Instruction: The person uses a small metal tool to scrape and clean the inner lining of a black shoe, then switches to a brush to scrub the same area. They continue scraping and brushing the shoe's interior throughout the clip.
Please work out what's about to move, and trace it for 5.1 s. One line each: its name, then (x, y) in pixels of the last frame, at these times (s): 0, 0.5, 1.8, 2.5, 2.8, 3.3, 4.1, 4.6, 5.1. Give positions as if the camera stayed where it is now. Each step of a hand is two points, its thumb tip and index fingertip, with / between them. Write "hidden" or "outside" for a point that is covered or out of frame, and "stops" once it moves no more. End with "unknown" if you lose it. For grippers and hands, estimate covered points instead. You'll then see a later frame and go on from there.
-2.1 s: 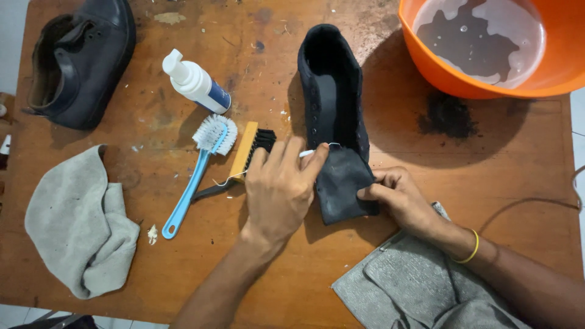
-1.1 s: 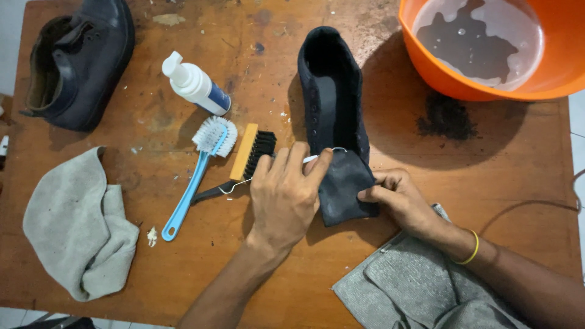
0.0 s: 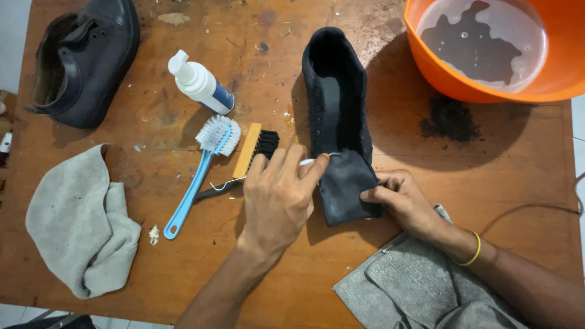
left hand: (312, 161)/(325, 159) (303, 160)/(318, 159) (301, 170)/(312, 161) (308, 168)/(320, 164) (306, 166)/(319, 159) (301, 160)/(314, 158) (304, 167)/(319, 162) (300, 164)/(314, 156) (305, 164)/(320, 159)

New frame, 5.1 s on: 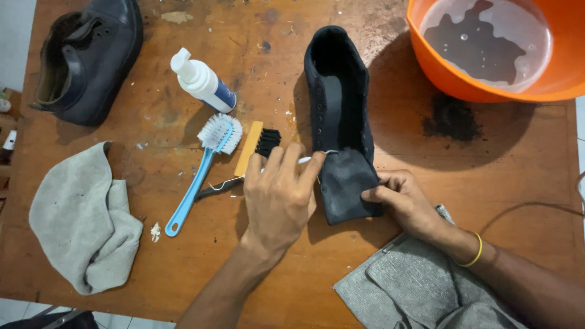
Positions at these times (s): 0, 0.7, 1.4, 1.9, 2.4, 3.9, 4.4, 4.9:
left hand: (308, 162)/(323, 156) (323, 160)/(335, 156) (300, 162)/(316, 160) (300, 162)/(315, 159) (306, 161)/(321, 159) (319, 155)/(330, 153) (313, 162)/(323, 160) (297, 161)/(311, 157)

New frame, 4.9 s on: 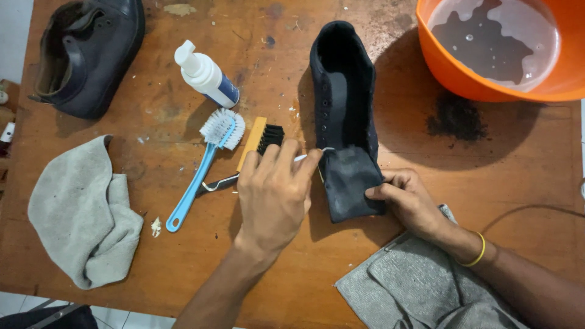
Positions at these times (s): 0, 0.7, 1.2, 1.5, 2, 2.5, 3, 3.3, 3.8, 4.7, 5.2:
white-handled metal pick tool: (277, 165) (277, 166) (279, 166) (280, 164) (284, 167) (291, 168) (283, 165) (289, 169) (290, 169) (298, 172) (298, 173)
left hand: (303, 158)/(317, 154) (308, 162)/(321, 161) (306, 162)/(322, 160) (308, 156)/(321, 154) (314, 156)/(325, 156) (319, 161)/(330, 159) (309, 155)/(321, 152) (315, 158)/(329, 157) (313, 157)/(327, 154) (330, 161)/(341, 159) (326, 163)/(340, 158)

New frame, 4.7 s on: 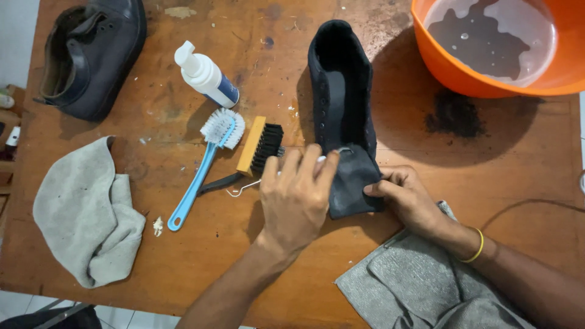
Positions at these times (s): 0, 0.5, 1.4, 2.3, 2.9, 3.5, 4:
white-handled metal pick tool: (295, 169) (295, 170) (287, 167) (275, 166) (278, 165) (300, 160) (300, 163)
left hand: (327, 157)/(338, 155) (323, 159)/(337, 154) (319, 154)/(331, 152) (301, 158)/(317, 155) (303, 164)/(318, 157) (323, 153)/(338, 149) (329, 158)/(346, 153)
right hand: (364, 190)/(364, 197) (361, 190)/(359, 197) (364, 190)/(362, 193) (364, 191)/(363, 199) (367, 191)/(365, 196) (355, 199)/(359, 211) (352, 199)/(359, 216)

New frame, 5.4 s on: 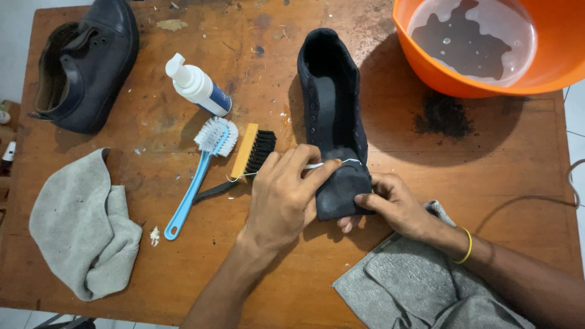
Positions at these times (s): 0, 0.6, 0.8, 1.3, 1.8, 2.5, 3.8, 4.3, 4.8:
white-handled metal pick tool: (298, 168) (290, 177) (287, 191) (281, 196) (294, 202) (288, 201) (274, 200) (277, 196) (294, 194)
left hand: (322, 170)/(340, 163) (310, 171)/(327, 164) (309, 182)/(324, 170) (304, 186)/(310, 173) (311, 191)/(312, 177) (306, 191)/(309, 178) (289, 187)/(295, 177) (295, 185)/(300, 173) (314, 184)/(315, 175)
right hand: (353, 201)/(346, 205) (357, 190)/(375, 224) (370, 195)/(371, 197) (336, 167)/(322, 163) (346, 161)/(336, 162) (337, 152)/(334, 158) (355, 126)/(351, 130) (361, 140)/(348, 141) (485, 13)/(485, 14)

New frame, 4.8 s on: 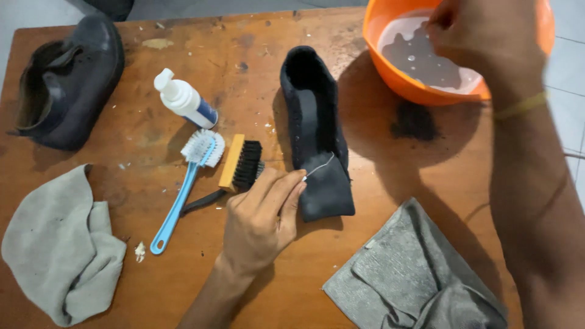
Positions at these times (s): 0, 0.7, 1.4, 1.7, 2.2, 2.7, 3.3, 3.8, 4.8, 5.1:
white-handled metal pick tool: (283, 195) (275, 187) (277, 193) (277, 192) (278, 192) (278, 193) (278, 193) (277, 199) (274, 196) (268, 193)
left hand: (302, 185)/(302, 176) (292, 173)/(291, 169) (282, 184)/(294, 176) (283, 184)/(295, 173) (288, 182)/(295, 172) (287, 182)/(295, 173) (285, 181)/(295, 171) (288, 192)/(297, 176) (281, 190)/(305, 183) (275, 188)/(302, 183)

